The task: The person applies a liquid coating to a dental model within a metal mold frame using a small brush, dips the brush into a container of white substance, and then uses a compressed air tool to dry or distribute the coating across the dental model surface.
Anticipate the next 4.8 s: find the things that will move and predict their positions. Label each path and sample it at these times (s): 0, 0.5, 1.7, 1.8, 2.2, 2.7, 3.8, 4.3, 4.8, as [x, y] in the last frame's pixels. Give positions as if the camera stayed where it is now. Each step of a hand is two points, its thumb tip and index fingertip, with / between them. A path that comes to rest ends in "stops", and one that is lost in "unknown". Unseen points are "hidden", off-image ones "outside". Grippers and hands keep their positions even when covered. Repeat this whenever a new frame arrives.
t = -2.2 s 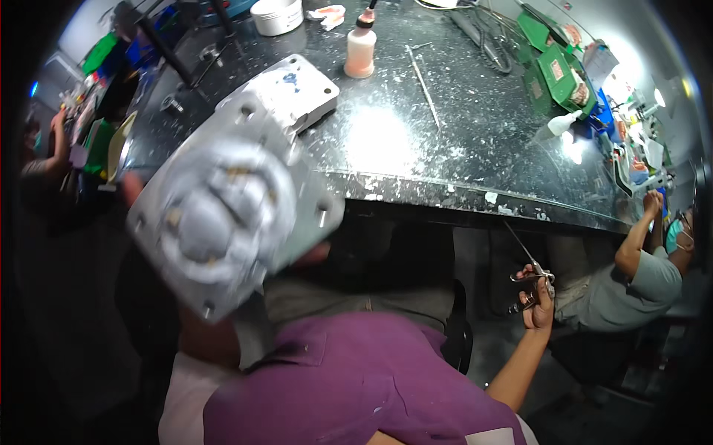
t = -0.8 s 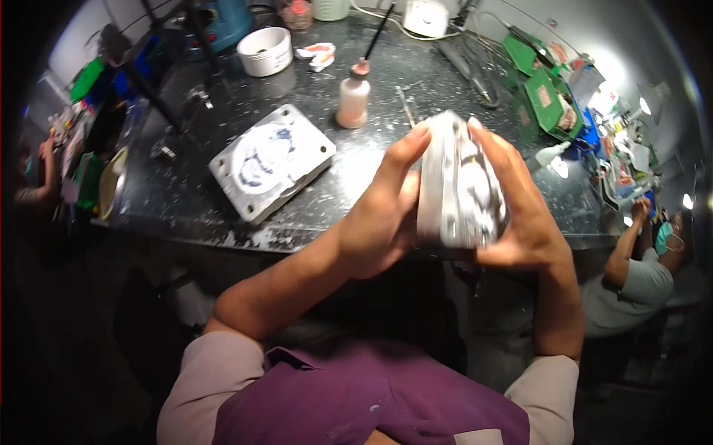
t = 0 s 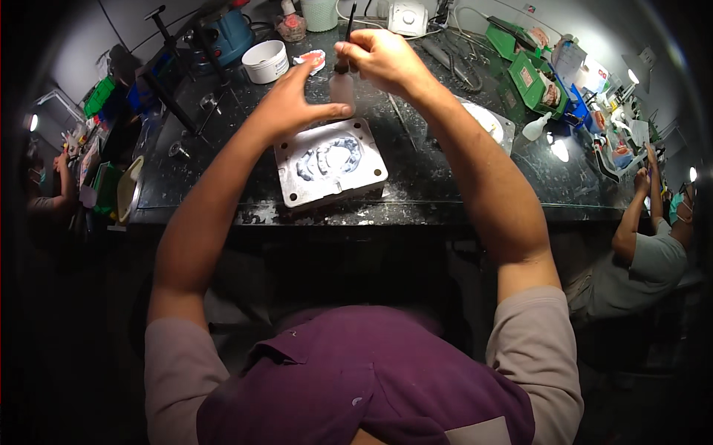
small plastic bottle of pink liquid: [342, 91] [296, 113] [310, 134] [302, 134] [301, 126] [318, 111] [346, 129] [297, 111] [240, 133]
black-handled brush with cap collar: [344, 58] [477, 112] [438, 174] [444, 172] [440, 173] [441, 174] [370, 92] [339, 115] [360, 126]
left hand: [343, 106]/[321, 59] [294, 133]/[299, 100] [320, 133]/[313, 112] [313, 130]/[305, 110] [317, 113]/[303, 100] [337, 96]/[317, 89] [356, 129]/[346, 101] [304, 94]/[292, 93] [225, 150]/[253, 127]
right hand: [331, 47]/[345, 45] [511, 97]/[485, 95] [461, 159]/[442, 161] [466, 158]/[446, 159] [467, 157]/[448, 160] [466, 159]/[446, 160] [377, 77]/[366, 87] [346, 94]/[344, 101] [371, 101]/[368, 114]

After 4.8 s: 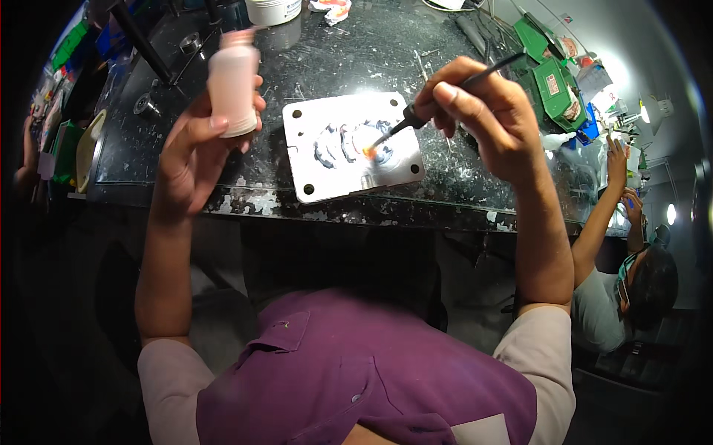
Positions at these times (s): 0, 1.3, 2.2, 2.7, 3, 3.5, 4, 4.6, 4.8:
metal mold half with blue dental model: [353, 146] [367, 145] [356, 151] [358, 152] [358, 152] [361, 151] [369, 150] [362, 152] [358, 153]
black-handled brush with cap collar: [419, 113] [403, 118] [398, 121] [419, 126] [403, 121] [384, 118] [373, 110] [399, 115] [396, 114]
left hand: [213, 110]/[252, 77] [364, 194]/[329, 90] [325, 212]/[323, 93] [321, 216]/[327, 93] [322, 212]/[328, 94] [327, 209]/[327, 95] [342, 205]/[318, 98] [315, 207]/[314, 89] [318, 199]/[314, 96]
right hand: [441, 87]/[427, 99] [421, 117]/[420, 110] [419, 126]/[410, 112] [449, 105]/[429, 108] [425, 103]/[407, 102] [409, 95]/[395, 99] [399, 92]/[382, 88] [431, 106]/[409, 98] [423, 106]/[406, 102]

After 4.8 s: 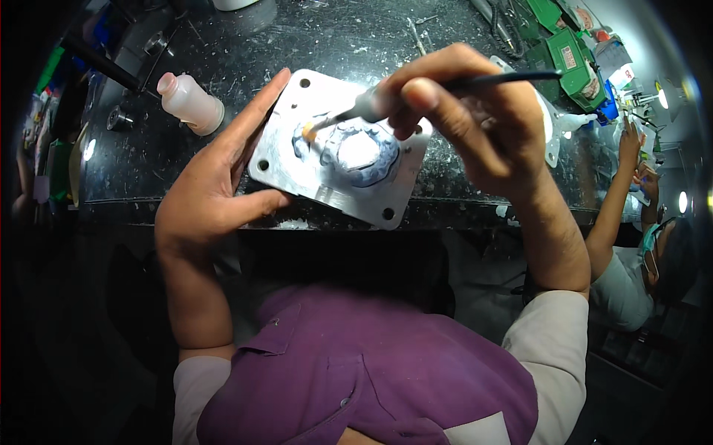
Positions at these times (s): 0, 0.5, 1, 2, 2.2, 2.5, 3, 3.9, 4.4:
black-handled brush with cap collar: [375, 105] [379, 84] [399, 71] [448, 109] [455, 125] [453, 151] [468, 121] [467, 168] [475, 165]
left hand: [296, 207]/[287, 83] [338, 212]/[277, 74] [311, 223]/[274, 74] [340, 216]/[279, 83] [326, 215]/[267, 82] [327, 215]/[270, 86] [302, 206]/[260, 84] [378, 227]/[301, 80] [355, 237]/[308, 75]
right hand: [410, 93]/[389, 86] [402, 69]/[393, 62] [437, 45]/[415, 54] [503, 97]/[474, 91] [492, 116]/[472, 108] [489, 138]/[468, 125] [511, 105]/[483, 100] [492, 180]/[486, 163] [519, 174]/[497, 154]

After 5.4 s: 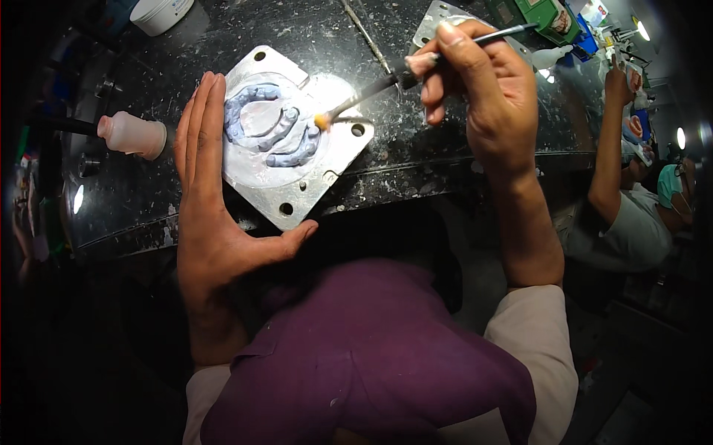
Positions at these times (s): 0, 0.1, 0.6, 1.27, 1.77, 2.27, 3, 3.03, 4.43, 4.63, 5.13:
black-handled brush with cap collar: [409, 73] [395, 68] [404, 177] [370, 148] [379, 109] [428, 93] [281, 81] [280, 90] [344, 40] [347, 45] [346, 159]
left hand: [307, 222]/[226, 76] [306, 225]/[221, 77] [324, 234]/[213, 79] [304, 199]/[229, 93] [307, 190]/[210, 76] [296, 197]/[218, 80] [294, 198]/[210, 81] [296, 197]/[211, 80] [269, 198]/[201, 80] [271, 202]/[207, 80] [237, 178]/[193, 83]
right hand: [456, 27]/[421, 46] [449, 47]/[418, 57] [457, 153]/[430, 147] [421, 121]/[407, 120] [391, 107]/[404, 103] [470, 93]/[451, 81] [276, 63]/[297, 52] [286, 78]/[292, 64] outside/[348, 21] outside/[352, 25] [351, 130]/[372, 109]

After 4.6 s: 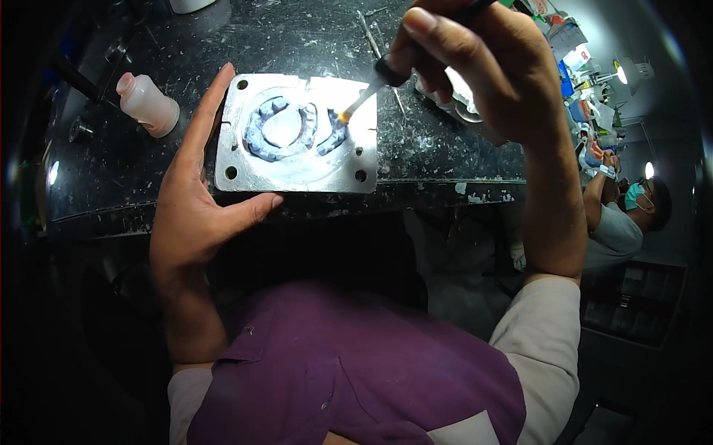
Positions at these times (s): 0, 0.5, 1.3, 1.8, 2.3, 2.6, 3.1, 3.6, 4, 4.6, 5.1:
metal mold half with blue dental model: [297, 132] [296, 127] [318, 132] [332, 134] [334, 134] [327, 136] [319, 144] [334, 143] [332, 143] [306, 202] [321, 171]
black-handled brush with cap collar: [392, 69] [383, 158] [316, 89] [302, 118] [350, 80] [344, 93] [285, 95] [150, 161] [179, 133] [172, 192] [205, 114]
left hand: [278, 197]/[238, 69] [248, 170]/[223, 68] [285, 197]/[240, 69] [305, 193]/[248, 81] [307, 199]/[255, 76] [302, 203]/[256, 76] [298, 200]/[258, 86] [307, 213]/[269, 107] [298, 205]/[268, 101] [300, 224]/[283, 154] [299, 215]/[262, 121]
right hand: [408, 21]/[397, 54] [397, 134]/[405, 123] [305, 61]/[326, 56] [299, 106]/[306, 94] [360, 27]/[360, 63] [362, 68]/[365, 70] [305, 101]/[277, 79] [235, 120]/[234, 103] [217, 114]/[235, 94] [244, 139]/[233, 118] [254, 136]/[281, 100]

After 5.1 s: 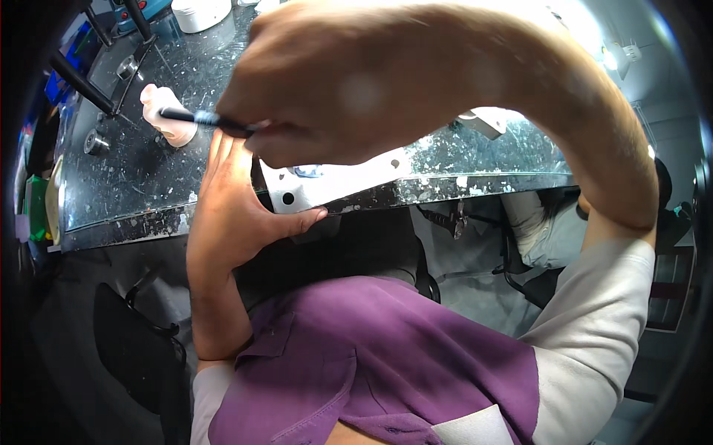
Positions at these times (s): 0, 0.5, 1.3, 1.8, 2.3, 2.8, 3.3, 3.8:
metal mold half with blue dental model: [332, 176] [328, 148] [316, 152] [316, 152] [323, 146] [331, 143] stops
small plastic bottle of pink liquid: [168, 116] [168, 116] [168, 116] [168, 116] [168, 116] [168, 116] [168, 116] [187, 108]
black-handled brush with cap collar: [228, 123] [381, 85] [392, 130] [401, 116] [385, 85] [407, 66] [366, 90] [488, 134]
left hand: [315, 216]/[276, 131] [300, 214]/[267, 94] [290, 221]/[263, 94] [289, 216]/[262, 91] [272, 162]/[241, 81] [344, 213]/[262, 82] [351, 212]/[269, 83] [211, 126]/[187, 86]
right hand: [275, 142]/[297, 110] [384, 49]/[368, 84] [413, 135]/[404, 128] [413, 97]/[390, 104] [399, 49]/[392, 85] [431, 32]/[410, 62] [386, 52]/[391, 70] [534, 120]/[495, 119]

